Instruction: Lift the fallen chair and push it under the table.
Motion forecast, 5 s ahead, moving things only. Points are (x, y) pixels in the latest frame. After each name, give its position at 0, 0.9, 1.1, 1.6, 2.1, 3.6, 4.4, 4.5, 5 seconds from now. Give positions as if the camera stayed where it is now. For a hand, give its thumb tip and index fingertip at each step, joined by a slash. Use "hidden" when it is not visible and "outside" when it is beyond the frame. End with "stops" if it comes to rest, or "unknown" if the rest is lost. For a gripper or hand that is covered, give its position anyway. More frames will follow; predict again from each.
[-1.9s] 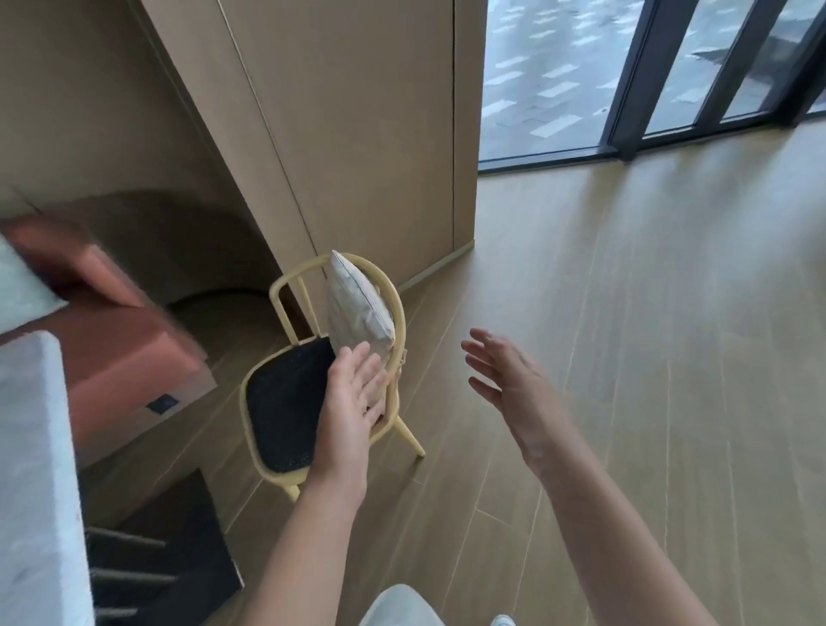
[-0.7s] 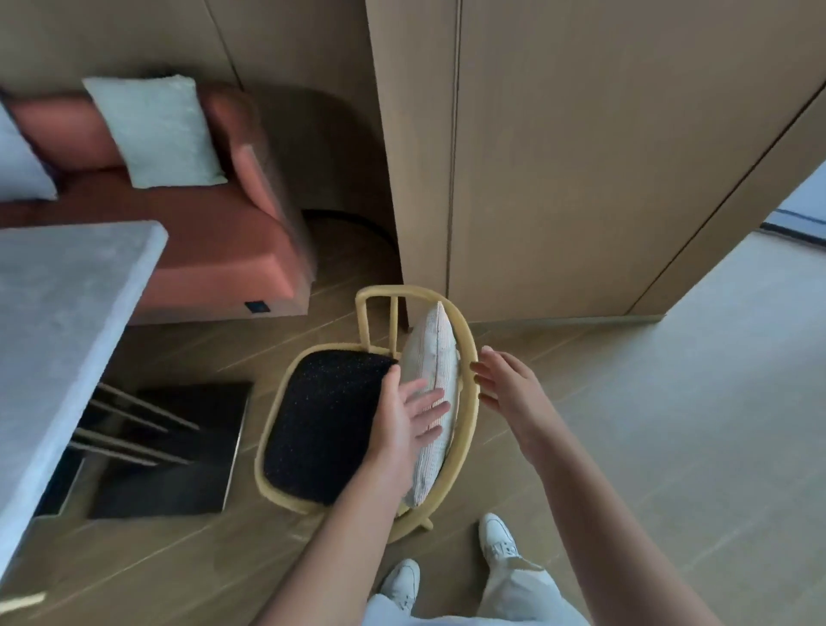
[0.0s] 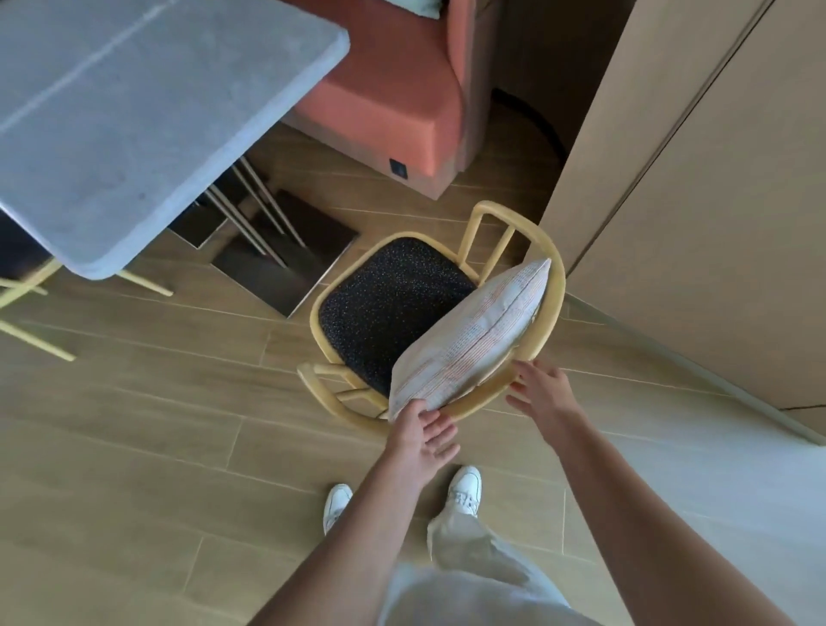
yellow wooden armchair with dark seat and striped cushion: (432, 329) (419, 333) (386, 339) (328, 346) (287, 379) (216, 399) (144, 446) (132, 448) (81, 426)
left hand: (431, 402)/(447, 414) (404, 408)/(421, 418) (333, 415)/(351, 424) (186, 407)/(199, 419) (108, 443)/(129, 454) (18, 436)/(39, 432) outside outside outside
right hand: (510, 362)/(507, 366) (496, 365)/(497, 363) (470, 369)/(470, 367) (341, 396)/(351, 391) (252, 475)/(265, 463) (103, 515)/(132, 503) (29, 583)/(55, 565) (17, 583)/(48, 566) outside

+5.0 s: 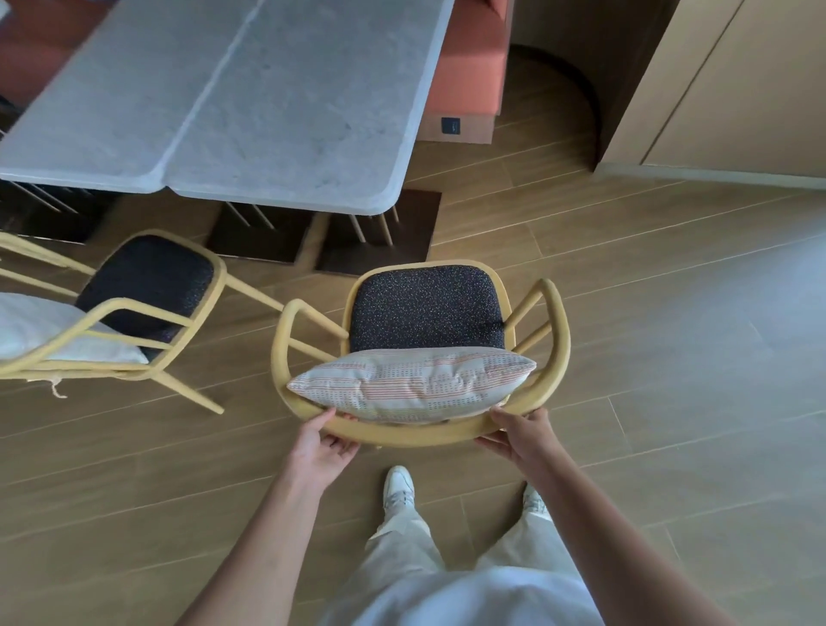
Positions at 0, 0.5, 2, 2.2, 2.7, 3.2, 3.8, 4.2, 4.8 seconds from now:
yellow wooden armchair with dark seat and striped cushion: (423, 351) (370, 367) (292, 345) (287, 356) (287, 363) (281, 371) stops
left hand: (343, 410)/(347, 412) (268, 424)/(275, 426) (157, 389)/(164, 381) (151, 409)/(162, 399) (152, 416)/(160, 409) (142, 424)/(146, 419) (80, 423)/(93, 409) outside outside
right hand: (488, 410)/(497, 401) (399, 441)/(414, 433) (282, 404)/(291, 398) (277, 419)/(288, 417) (283, 430)/(296, 429) (266, 447)/(281, 445) (244, 407)/(294, 404) (12, 338)/(113, 284) outside

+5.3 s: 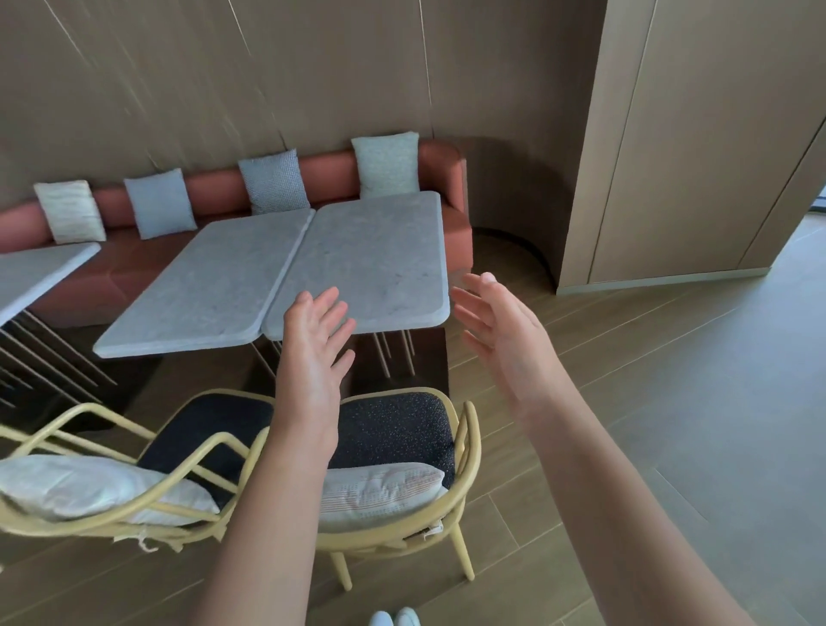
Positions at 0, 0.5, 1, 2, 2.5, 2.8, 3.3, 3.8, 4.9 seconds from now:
yellow wooden armchair with dark seat and striped cushion: (377, 467) (377, 467) (377, 467) (373, 485) (379, 480) stops
left hand: (304, 296)/(341, 285) (221, 392)/(252, 386) (241, 494)/(245, 503) (248, 529)/(250, 528) (224, 523)/(234, 532) (145, 520)/(176, 520) (41, 475)/(82, 468) outside outside
right hand: (478, 276)/(456, 274) (358, 354)/(357, 353) (372, 476)/(364, 483) (341, 552)/(354, 551) (346, 537)/(357, 538) (293, 493)/(330, 491) (179, 451)/(192, 447) (59, 459)/(49, 459) (28, 533)/(32, 532)

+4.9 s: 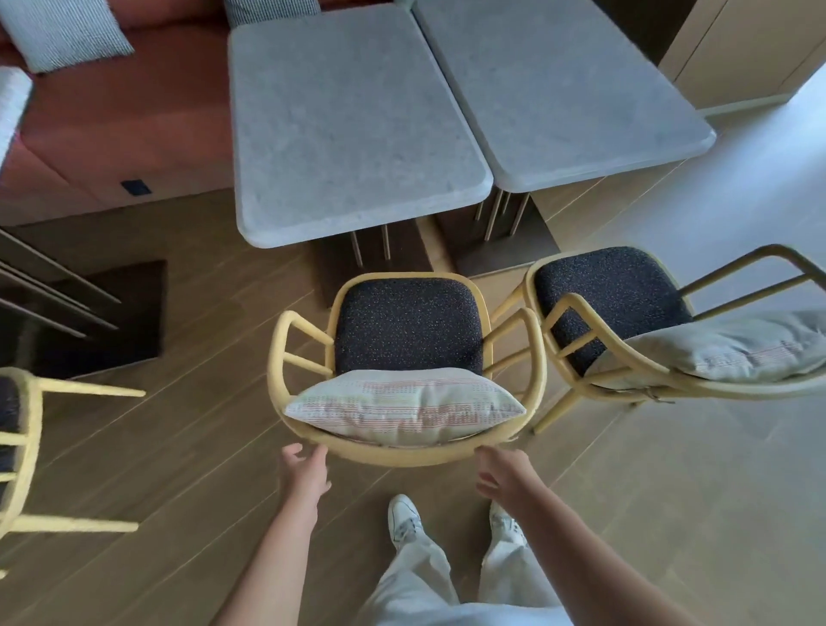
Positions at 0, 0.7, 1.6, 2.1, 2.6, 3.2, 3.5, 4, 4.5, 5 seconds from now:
yellow wooden armchair with dark seat and striped cushion: (408, 369) (409, 372) (431, 383) (431, 383) (431, 383) (431, 383) (431, 383) (431, 383) (421, 383) (404, 395)
left hand: (326, 444)/(311, 445) (346, 446)/(343, 444) (363, 439)/(352, 442) (339, 384)/(332, 340) outside/(3, 499) (188, 461)/(222, 439) (246, 457)/(259, 455) (337, 456)/(338, 457) (336, 457)/(344, 458) (324, 472)/(332, 474)
right hand: (474, 455)/(480, 452) (481, 439)/(487, 424) (513, 392)/(521, 397) (492, 295)/(461, 285) (243, 359)/(210, 348) (367, 393)/(355, 398) (393, 404)/(385, 406) (455, 482)/(450, 495) (455, 471)/(459, 463) (447, 481)/(450, 475)

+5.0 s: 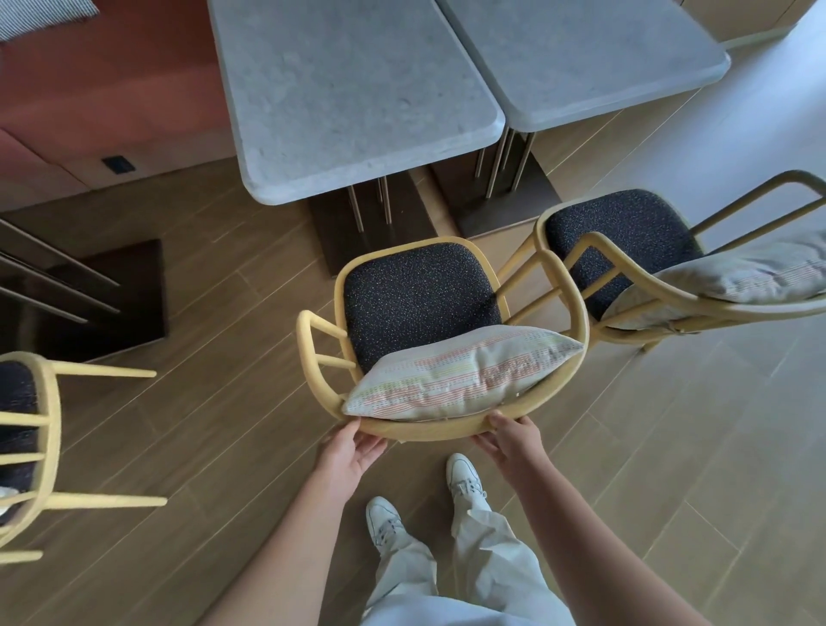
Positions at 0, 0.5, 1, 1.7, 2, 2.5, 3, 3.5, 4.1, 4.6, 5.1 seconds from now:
yellow wooden armchair with dark seat and striped cushion: (436, 338) (326, 353) stops
yellow wooden armchair with dark seat and striped cushion: (19, 445) (19, 445) (19, 445) (19, 445) (19, 445) (19, 445) (19, 445) (19, 445) (19, 445) outside outside
left hand: (364, 417)/(372, 419) (264, 362)/(293, 356) outside unknown
right hand: (488, 416)/(489, 410) (437, 337)/(447, 333) (191, 342)/(201, 327) outside outside outside outside outside outside outside outside

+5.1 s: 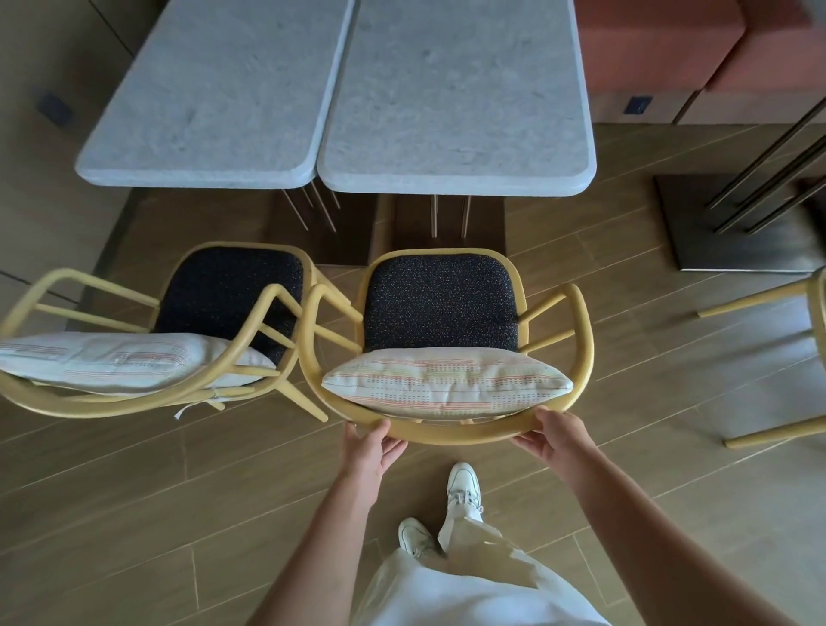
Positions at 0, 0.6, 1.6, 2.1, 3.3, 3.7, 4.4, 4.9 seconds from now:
yellow wooden armchair with dark seat and striped cushion: (444, 346) (453, 345) (472, 341) (472, 341) (472, 341) (472, 341) (472, 341) hidden
yellow wooden armchair with dark seat and striped cushion: (174, 336) (174, 336) (174, 336) (174, 336) (156, 332) (136, 334) (83, 348) (83, 348)
left hand: (390, 421)/(379, 410) (367, 418)/(369, 418) (21, 386)/(71, 378) outside/(28, 386) (27, 388)/(32, 382) (11, 394)/(27, 394) outside outside
right hand: (531, 416)/(526, 413) (504, 415)/(510, 417) (204, 385)/(228, 379) (150, 370)/(177, 374) (122, 410)/(141, 399) (120, 412)/(134, 406) outside outside

